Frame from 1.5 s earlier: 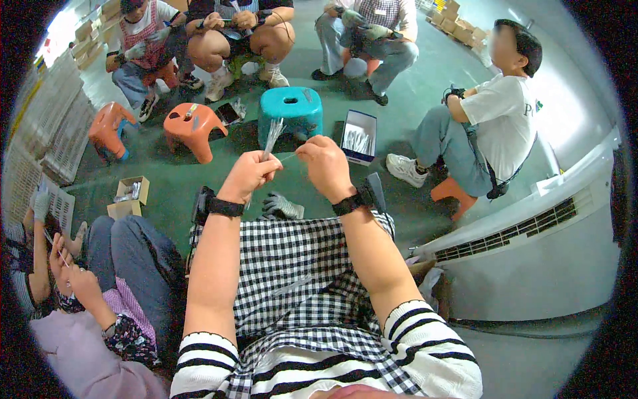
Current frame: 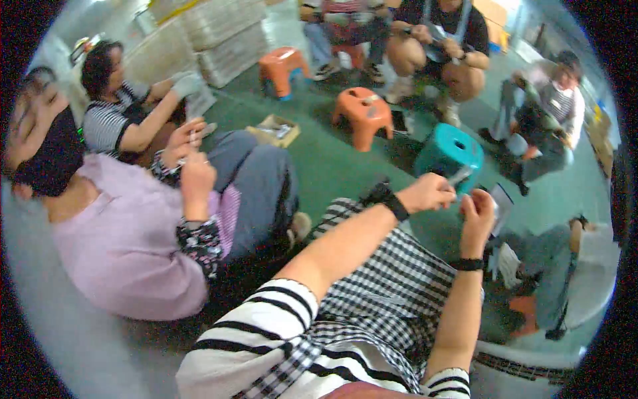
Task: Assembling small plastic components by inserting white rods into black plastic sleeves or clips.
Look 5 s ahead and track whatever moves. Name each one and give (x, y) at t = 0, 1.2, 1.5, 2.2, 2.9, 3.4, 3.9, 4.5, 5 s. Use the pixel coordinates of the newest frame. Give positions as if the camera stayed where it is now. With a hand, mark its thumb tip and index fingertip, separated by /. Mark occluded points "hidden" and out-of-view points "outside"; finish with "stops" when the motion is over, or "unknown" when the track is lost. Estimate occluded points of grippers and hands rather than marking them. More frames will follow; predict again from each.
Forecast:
large bundle of thin white rods: (452, 183) (427, 163) (407, 158) (424, 166) (422, 161) (423, 161) (429, 158) (423, 158) (423, 161)
small bunch of thin white rods: hidden (449, 175) (433, 173) (444, 188) stops
left hand: (455, 196)/(452, 201) (446, 167)/(446, 171) (433, 165)/(434, 169) (442, 172)/(443, 176) stops
right hand: (466, 196)/(469, 193) (458, 193)/(460, 193) (450, 194)/(451, 194) (451, 202)/(450, 206) (445, 197)/(445, 203) (443, 197)/(448, 202) (448, 197)/(441, 201) stops

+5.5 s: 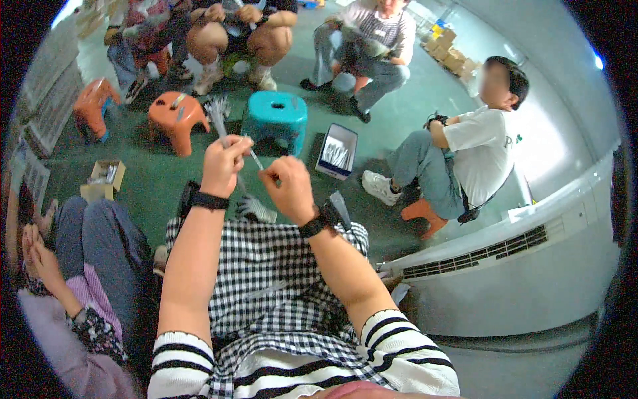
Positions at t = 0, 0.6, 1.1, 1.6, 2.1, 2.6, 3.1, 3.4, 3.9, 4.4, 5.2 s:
large bundle of thin white rods: (225, 144) (235, 140) (238, 142) (236, 142) (231, 135) (236, 148) (236, 140) (228, 137) (239, 140) (238, 134) (236, 124)
small bunch of thin white rods: (256, 161) (263, 158) (267, 162) (268, 162) (262, 153) (268, 161) (266, 158) (262, 155) (271, 148) stops
left hand: (248, 140)/(246, 145) (254, 141)/(255, 144) (256, 142)/(255, 148) (257, 141)/(257, 145) (251, 133)/(253, 137) (255, 145)/(256, 148) (257, 138)/(256, 141) (250, 135)/(249, 136) (255, 135)/(261, 137) (254, 140)/(259, 143) (259, 134)/(257, 136)
right hand: (265, 177)/(272, 176) (266, 166)/(272, 177) (270, 176)/(281, 178) (278, 170)/(280, 181) (267, 171)/(275, 176) (271, 180)/(281, 187) (270, 176)/(281, 184) (266, 175)/(280, 181) (274, 170)/(287, 178) (274, 171)/(279, 176) (280, 167)/(285, 172)

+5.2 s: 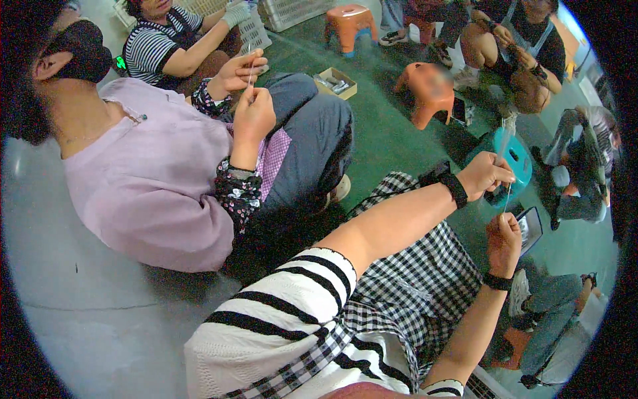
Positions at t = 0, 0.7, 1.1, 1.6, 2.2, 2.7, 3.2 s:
large bundle of thin white rods: (501, 155) (497, 160) (498, 162) (491, 158) (488, 157) hidden hidden
left hand: (512, 179)/(508, 178) (511, 177)/(507, 178) (512, 179)/(509, 181) (505, 175)/(504, 176) (502, 168)/(502, 171) (503, 158)/(501, 165) (503, 161)/(501, 169)
right hand: (502, 216)/(501, 223) (503, 214)/(499, 223) (501, 217)/(500, 225) (497, 218)/(494, 224) (501, 214)/(497, 219) (500, 216)/(500, 223) (478, 281)/(485, 278)

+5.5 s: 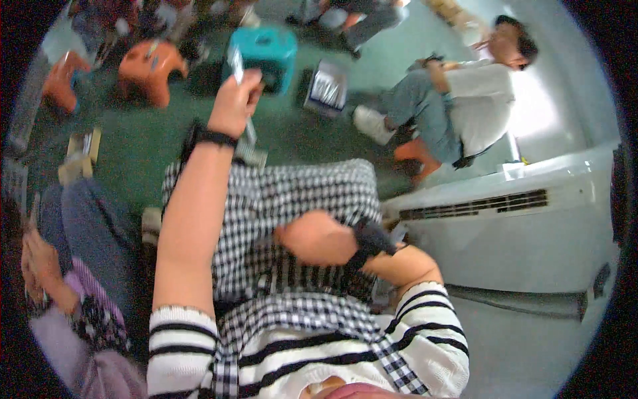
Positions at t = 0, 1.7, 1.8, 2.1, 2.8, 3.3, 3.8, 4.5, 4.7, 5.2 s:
large bundle of thin white rods: (239, 82) (248, 128) (247, 129) (248, 127) (248, 85) (268, 88) (281, 93) (272, 87) stops
left hand: (259, 78)/(260, 80) (257, 72)/(257, 82) (257, 72)/(257, 81) (256, 74)/(256, 83) (255, 73)/(262, 72) (275, 85)/(285, 88) (287, 98)/(293, 107) (277, 91)/(281, 93) stops
right hand: (298, 242)/(299, 237) (266, 240)/(264, 231) (266, 239)/(265, 230) (268, 237)/(265, 228) (269, 225)/(269, 213) (294, 83)/(290, 81) (295, 80)/(293, 80) (301, 75)/(307, 63) (304, 75)/(318, 55) (304, 74)/(309, 59)

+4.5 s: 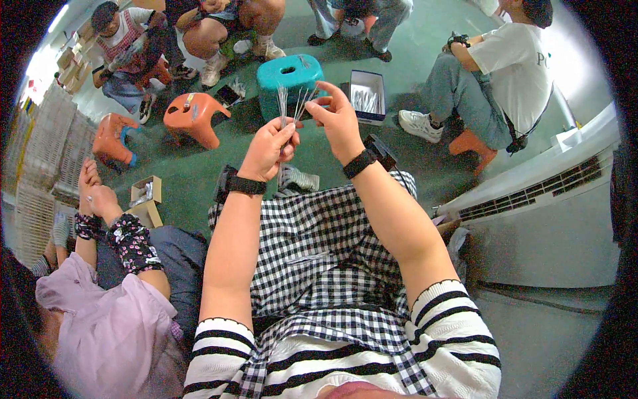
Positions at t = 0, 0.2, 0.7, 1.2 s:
right hand: (309, 104)/(313, 90) (311, 104)/(319, 80) (312, 103)/(313, 86) (308, 104)/(307, 106)

